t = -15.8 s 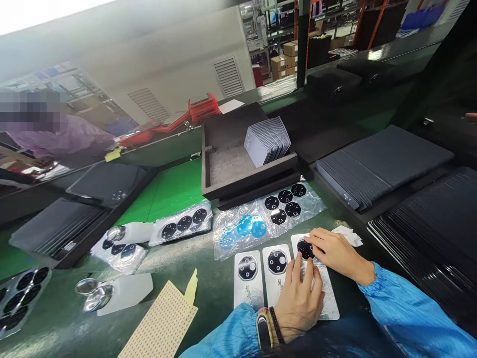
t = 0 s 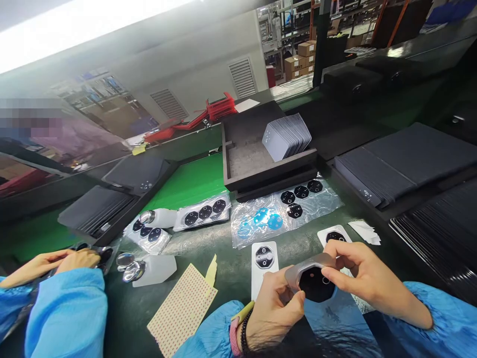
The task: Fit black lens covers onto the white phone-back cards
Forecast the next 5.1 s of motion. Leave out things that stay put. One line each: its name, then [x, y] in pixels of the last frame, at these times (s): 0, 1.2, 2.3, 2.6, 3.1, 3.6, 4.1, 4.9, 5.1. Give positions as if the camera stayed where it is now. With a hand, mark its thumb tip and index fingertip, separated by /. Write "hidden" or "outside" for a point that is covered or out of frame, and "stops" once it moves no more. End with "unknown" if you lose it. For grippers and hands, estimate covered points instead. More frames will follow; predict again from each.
white phone-back card: [330, 311] [337, 277] stops
white phone-back card: [265, 278] [266, 283] [305, 283] stops
round black lens cover: [317, 283] [320, 251] [320, 251] [320, 251] [320, 251] [320, 251] hidden hidden hidden
round black lens cover: [294, 211] [294, 209] [294, 234] [289, 243] [292, 244] [293, 256] stops
left hand: [311, 284]/[323, 288] [271, 299]/[284, 285] [285, 239]/[286, 248] [287, 241]/[278, 251] [283, 250]/[284, 264] [300, 286]/[302, 271] stops
right hand: [317, 267]/[331, 276] [294, 216]/[294, 208] [297, 241]/[285, 231] [295, 248]/[276, 229] [294, 235]/[293, 236] [293, 245]/[293, 250] stops

